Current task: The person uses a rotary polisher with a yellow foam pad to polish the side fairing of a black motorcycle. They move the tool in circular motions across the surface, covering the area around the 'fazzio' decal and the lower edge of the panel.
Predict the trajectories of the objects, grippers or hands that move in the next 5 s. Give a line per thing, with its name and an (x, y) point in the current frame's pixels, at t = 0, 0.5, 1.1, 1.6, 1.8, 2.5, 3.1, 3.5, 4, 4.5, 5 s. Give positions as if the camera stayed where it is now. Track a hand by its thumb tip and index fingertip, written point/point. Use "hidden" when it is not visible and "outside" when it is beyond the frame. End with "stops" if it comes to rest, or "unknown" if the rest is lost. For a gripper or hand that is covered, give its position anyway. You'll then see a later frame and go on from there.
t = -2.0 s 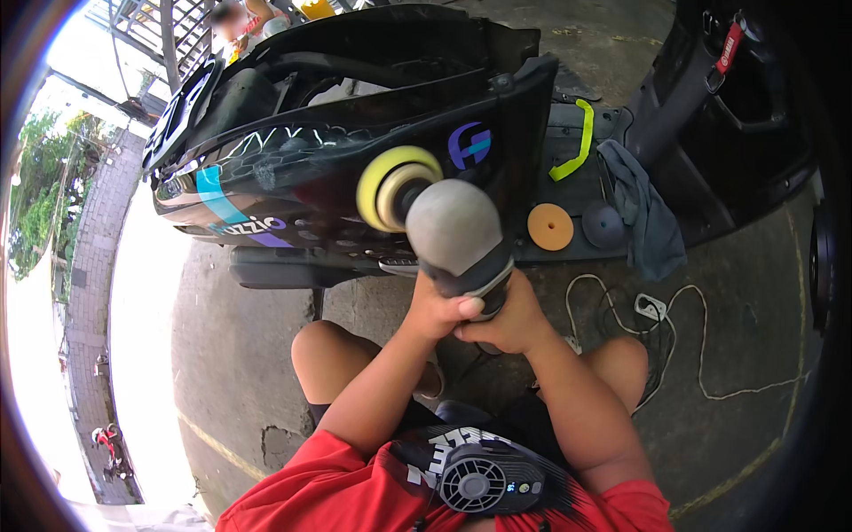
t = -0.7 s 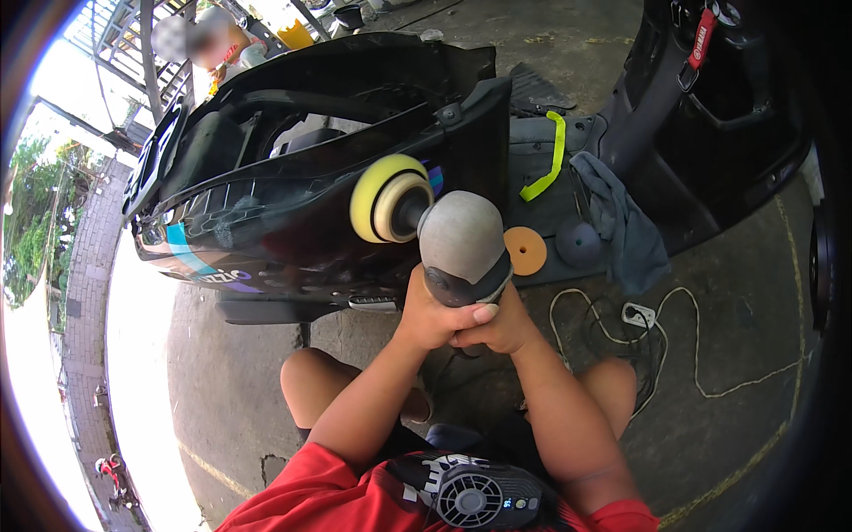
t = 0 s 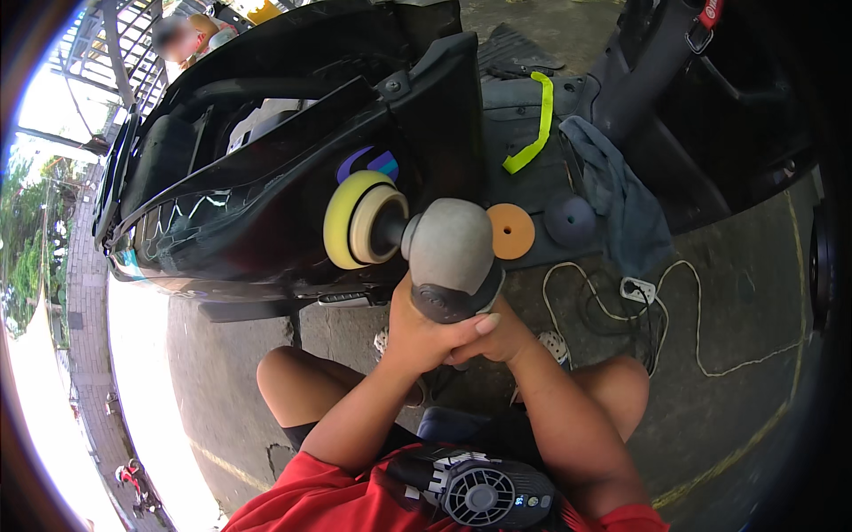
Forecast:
grey rotary polisher with yellow foam pad: (441, 249) (413, 254) (489, 219) (417, 296) (388, 328) (388, 323) (469, 235) (403, 249) (449, 214) (285, 329) (471, 230)
left hand: (491, 322)/(462, 263) (482, 331)/(444, 246) (537, 294)/(488, 223) (466, 365)/(428, 288) (439, 387)/(406, 316) (453, 377)/(407, 303) (517, 307)/(473, 243) (466, 336)/(429, 252) (494, 307)/(473, 247) (314, 403)/(327, 325) (502, 311)/(475, 270)
right hand: (446, 362)/(434, 289) (438, 360)/(428, 269) (477, 342)/(473, 248) (418, 382)/(408, 317) (392, 400)/(378, 345) (401, 403)/(385, 339) (454, 355)/(444, 293) (422, 367)/(412, 292) (438, 349)/(433, 298) (333, 406)/(325, 351) (457, 344)/(443, 301)

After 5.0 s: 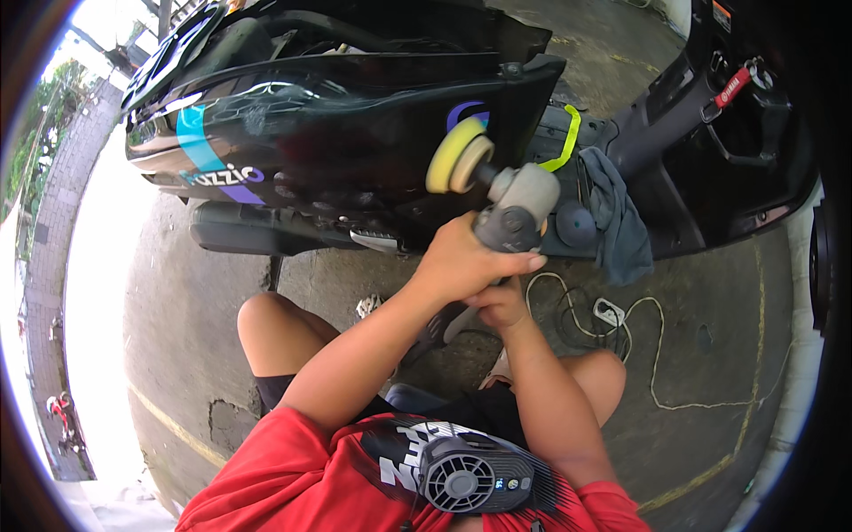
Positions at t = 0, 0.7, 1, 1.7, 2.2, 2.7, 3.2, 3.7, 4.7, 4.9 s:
grey rotary polisher with yellow foam pad: (511, 201) (386, 263) (411, 270) (441, 262) (294, 267) (356, 279) (329, 271) (321, 269) (345, 274) (328, 276)
left hand: (532, 265)/(504, 236) (389, 334)/(399, 255) (403, 334)/(415, 262) (425, 331)/(408, 251) (286, 306)/(306, 244) (315, 315)/(371, 263) (292, 308)/(344, 254) (283, 301)/(332, 248) (371, 343)/(372, 245) (358, 339)/(365, 255)
right hand: (471, 301)/(466, 260) (362, 325)/(378, 268) (374, 315)/(391, 274) (415, 286)/(397, 269) (349, 297)/(338, 251) (431, 346)/(433, 299) (412, 337)/(404, 285) (403, 342)/(393, 288) (408, 334)/(405, 287) (400, 328)/(396, 280)

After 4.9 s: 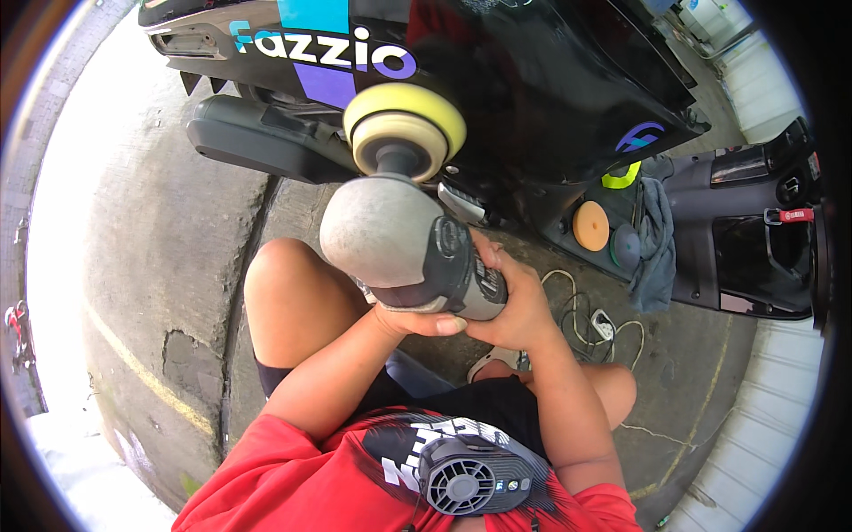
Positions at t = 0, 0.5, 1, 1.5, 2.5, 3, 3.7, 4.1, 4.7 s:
grey rotary polisher with yellow foam pad: (399, 233) (377, 220) (357, 204) (333, 195) (446, 246) (332, 222) (528, 255) (362, 219) (471, 236)
left hand: (453, 335)/(473, 225) (434, 336)/(459, 213) (415, 335)/(441, 200) (383, 316)/(417, 205) (479, 327)/(487, 258) (394, 303)/(395, 199) (526, 337)/(526, 240) (442, 319)/(442, 211) (482, 339)/(484, 248)
right hand: (463, 312)/(474, 256) (448, 315)/(459, 255) (434, 313)/(448, 243) (424, 304)/(433, 242) (463, 308)/(471, 250) (411, 288)/(414, 218) (467, 305)/(470, 248) (419, 298)/(431, 228) (444, 310)/(457, 247)

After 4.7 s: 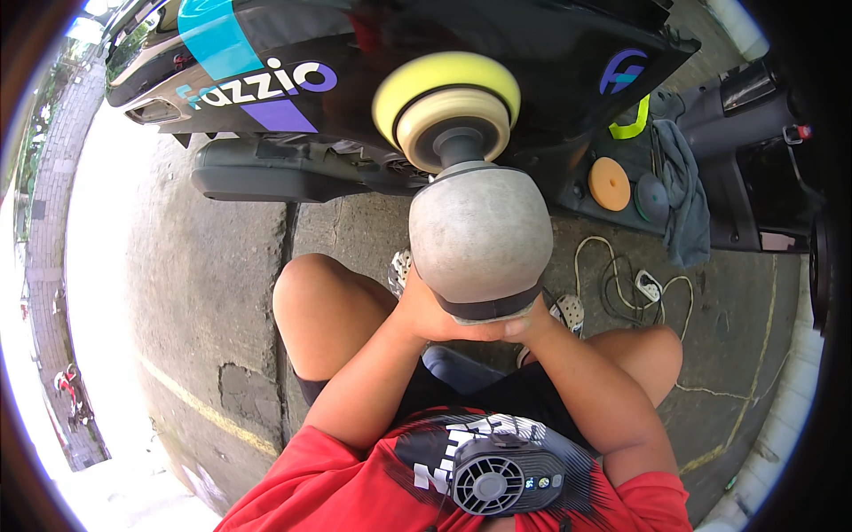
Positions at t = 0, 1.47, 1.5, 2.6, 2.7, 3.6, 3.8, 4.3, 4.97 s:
grey rotary polisher with yellow foam pad: (474, 223) (368, 169) (357, 166) (432, 154) (518, 162) (203, 112) (265, 85) (673, 74) hidden
left hand: (502, 329)/(486, 234) (498, 358)/(501, 200) (470, 375)/(491, 196) (514, 339)/(515, 205) (557, 323)/(547, 205) (79, 267)/(312, 69) (97, 252)/(413, 54) (791, 196)/(738, 131) unknown
right hand: (461, 305)/(468, 236) (456, 347)/(451, 262) (447, 352)/(439, 266) (454, 338)/(460, 253) (474, 342)/(477, 264) (394, 419)/(386, 228) (441, 417)/(439, 234) (731, 365)/(641, 291) unknown

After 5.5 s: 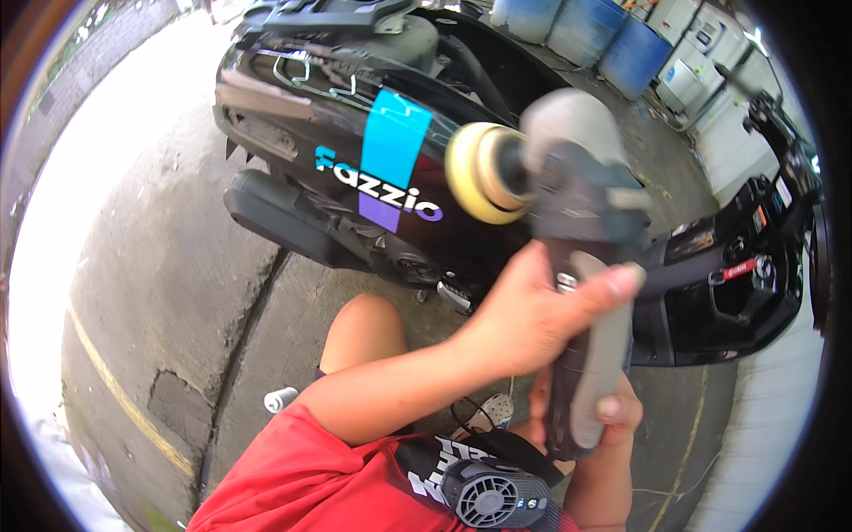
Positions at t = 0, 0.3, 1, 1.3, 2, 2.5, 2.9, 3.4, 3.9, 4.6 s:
grey rotary polisher with yellow foam pad: (579, 222) (488, 224) (636, 276) (613, 254) (648, 286) (504, 287) (548, 291) (541, 277) (499, 307) (540, 296)
left hand: (625, 275)/(610, 251) (406, 172)/(517, 190) (667, 284)/(650, 295) (623, 259)/(609, 269) (678, 315)/(665, 313) (551, 378)/(538, 325) (561, 370)/(563, 318) (566, 366)/(559, 310) (524, 380)/(518, 316) (555, 362)/(548, 316)
right hand: (608, 408)/(544, 360) (523, 394)/(469, 321) (671, 393)/(617, 373) (652, 386)/(591, 362) (668, 403)/(632, 371) (505, 408)/(502, 351) (515, 379)/(519, 341) (524, 388)/(522, 340) (480, 373)/(501, 334) (500, 367)/(510, 331)

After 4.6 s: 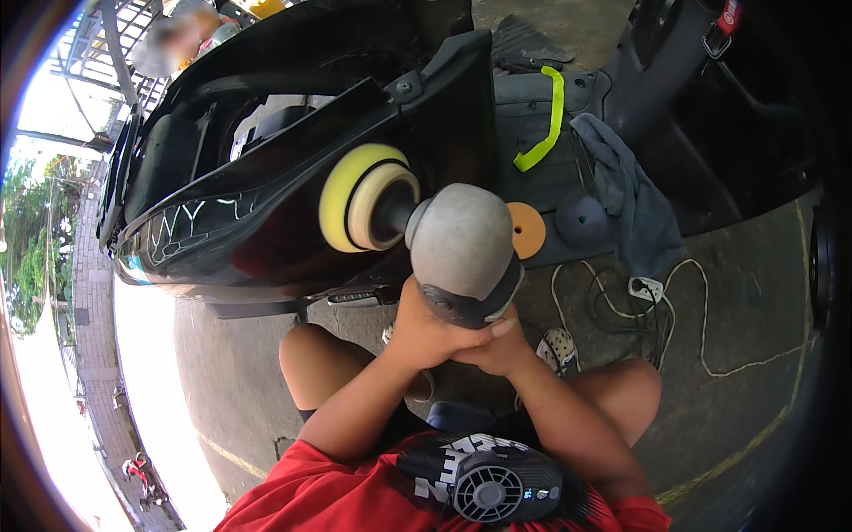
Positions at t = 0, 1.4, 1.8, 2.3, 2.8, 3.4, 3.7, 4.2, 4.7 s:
grey rotary polisher with yellow foam pad: (450, 243) (486, 220) (516, 221) (263, 351) (465, 281) (508, 247) (487, 282) (399, 321) (425, 311)
left hand: (495, 332)/(472, 265) (541, 296)/(498, 250) (519, 324)/(487, 250) (332, 430)/(325, 344) (464, 362)/(438, 304) (508, 329)/(465, 289) (477, 361)/(440, 308) (412, 394)/(395, 323) (432, 385)/(391, 317)
right hand: (443, 354)/(449, 298) (482, 350)/(470, 303) (456, 348)/(461, 298) (348, 417)/(341, 354) (410, 393)/(405, 352) (451, 382)/(435, 347) (427, 399)/(414, 363) (399, 396)/(392, 353) (401, 370)/(399, 332)

